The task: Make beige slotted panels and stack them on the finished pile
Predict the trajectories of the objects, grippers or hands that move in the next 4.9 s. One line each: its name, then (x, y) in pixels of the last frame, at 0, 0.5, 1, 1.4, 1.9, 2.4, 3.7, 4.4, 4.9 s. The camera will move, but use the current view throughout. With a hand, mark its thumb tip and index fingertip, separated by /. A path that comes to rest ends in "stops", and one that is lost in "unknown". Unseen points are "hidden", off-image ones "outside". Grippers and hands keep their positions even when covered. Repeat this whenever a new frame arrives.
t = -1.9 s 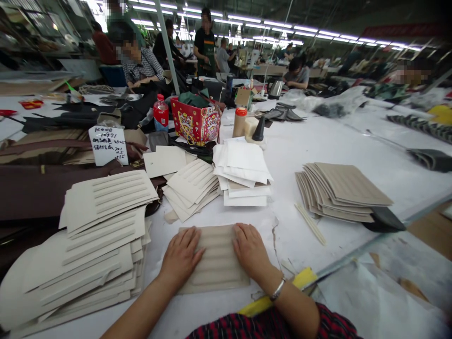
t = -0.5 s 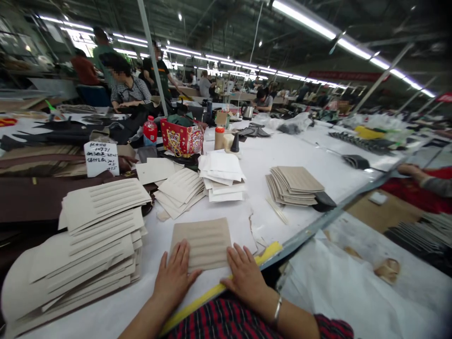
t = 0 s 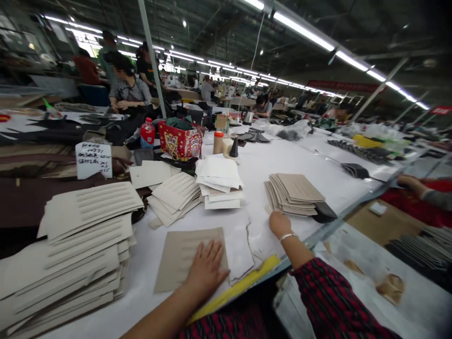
beige ribbed panel: (191, 258) (193, 257) (193, 259) (193, 260) (189, 260) (190, 259) (181, 267) stops
flat cream creasing stick: (270, 211) (233, 225) (226, 232) (234, 246) (183, 245) hidden (209, 261) (194, 235) (197, 250)
left hand: (226, 270)/(223, 247) (204, 266)/(203, 241) unknown
right hand: (275, 218)/(273, 216) (233, 215)/(230, 228) (220, 228)/(224, 236) (216, 248)/(216, 248) (172, 250)/(173, 256) unknown

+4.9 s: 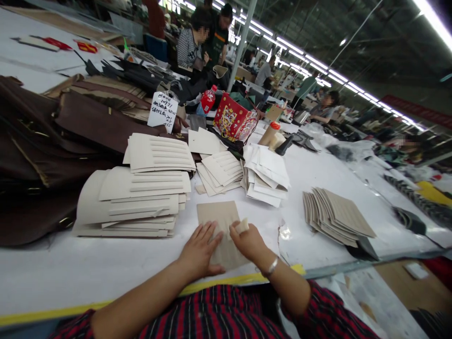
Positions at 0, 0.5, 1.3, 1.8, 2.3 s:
flat cream creasing stick: (240, 228) (242, 248) (234, 243) (226, 253) (225, 229)
left hand: (221, 272)/(222, 234) (221, 273)/(217, 229) (204, 272)/(209, 225) (203, 271)/(206, 220) (203, 270)/(206, 220)
right hand: (230, 229)/(232, 233) (232, 241)/(232, 249) (222, 237)/(222, 243) (216, 239)/(217, 244) (216, 231)/(215, 238)

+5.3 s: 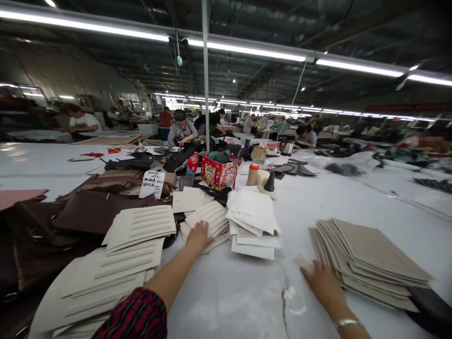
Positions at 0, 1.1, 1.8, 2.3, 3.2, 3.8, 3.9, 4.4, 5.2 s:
flat cream creasing stick: (305, 265) (317, 281) stops
cream slotted card: (208, 218) (191, 304) (191, 304) (191, 304) (191, 304) (191, 304) (191, 304) hidden hidden
beige adhesive-backed panel: (254, 207) (262, 303) (222, 305) (226, 312) (233, 290) (212, 287) (213, 295) (208, 300) (204, 299)
white backing paper: hidden hidden (308, 338) outside outside stops
left hand: (212, 238)/(207, 224) (221, 312)/(227, 292) (209, 300)/(210, 300) (209, 304)/(209, 289) (200, 330)/(215, 312) (191, 300)/(189, 296) (193, 305)/(189, 304) (195, 311)/(190, 303) (195, 311)/(188, 299)
right hand: (303, 270)/(308, 265) (231, 313)/(233, 321) outside outside (241, 315)/(245, 291) (255, 305)/(253, 301) (252, 315)/(251, 310) (252, 322)/(258, 325) (250, 322)/(258, 324)

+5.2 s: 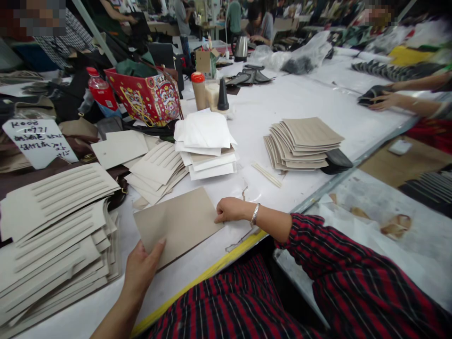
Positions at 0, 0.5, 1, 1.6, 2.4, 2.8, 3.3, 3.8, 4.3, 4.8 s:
beige adhesive-backed panel: (178, 225) (178, 225) (182, 226) (178, 229) (166, 238) (169, 238) (170, 237) (164, 241) (160, 238) (166, 235)
left hand: (163, 239)/(158, 233) (163, 240)/(158, 235) (156, 255)/(153, 241) (149, 258)/(142, 237) (180, 258)/(190, 248) (201, 257)/(208, 250) (203, 246)/(206, 235) (160, 283)/(165, 265) (172, 248)/(172, 228) (153, 239)/(149, 223)
right hand: (216, 222)/(223, 220) (216, 223)/(223, 220) (215, 223)/(224, 222) (213, 230)/(221, 230) (196, 215)/(204, 216) (199, 216)/(203, 215) (201, 211)/(202, 207) (198, 239)/(188, 237) (187, 234)/(179, 220) (187, 228)/(188, 211)

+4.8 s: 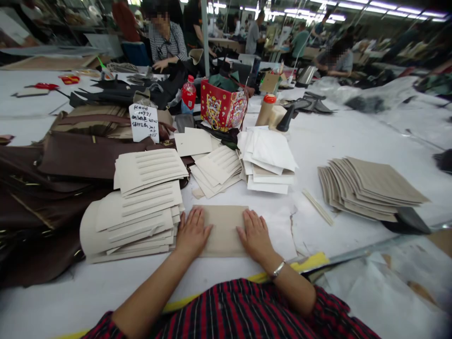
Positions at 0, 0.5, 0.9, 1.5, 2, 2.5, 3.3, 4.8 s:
flat cream creasing stick: (318, 207) (318, 207) (318, 207) (318, 207) (318, 207) (318, 207) (318, 207) (322, 218)
beige adhesive-backed panel: (221, 231) (219, 232) (219, 231) (220, 230) (222, 231) (220, 231) (218, 232) (217, 241)
left hand: (210, 230)/(209, 215) (221, 255)/(221, 249) (223, 250)/(222, 242) (226, 249)/(220, 230) (214, 224)/(211, 223) (224, 223)/(224, 212) (209, 227)/(207, 214) (236, 275)/(245, 253)
right hand: (240, 233)/(243, 217) (234, 255)/(230, 249) (235, 249)/(232, 239) (229, 240)/(231, 229) (235, 224)/(233, 221) (228, 218)/(224, 211) (250, 249)/(242, 236) (306, 216)/(292, 218)

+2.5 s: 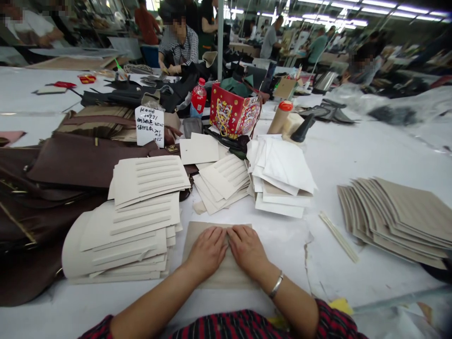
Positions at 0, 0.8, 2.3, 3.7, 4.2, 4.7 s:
flat cream creasing stick: (338, 236) (338, 236) (351, 260) hidden (294, 285) (255, 244)
beige adhesive-backed panel: (220, 255) (219, 256) (216, 271) (220, 267) (220, 265) (220, 272)
left hand: (226, 245)/(227, 232) (209, 249)/(208, 232) (236, 319)/(249, 292) (218, 306)/(225, 265) (250, 322)/(244, 275) (225, 326)/(234, 289)
right hand: (231, 241)/(227, 231) (255, 282)/(246, 265) (332, 258)/(310, 253) unknown

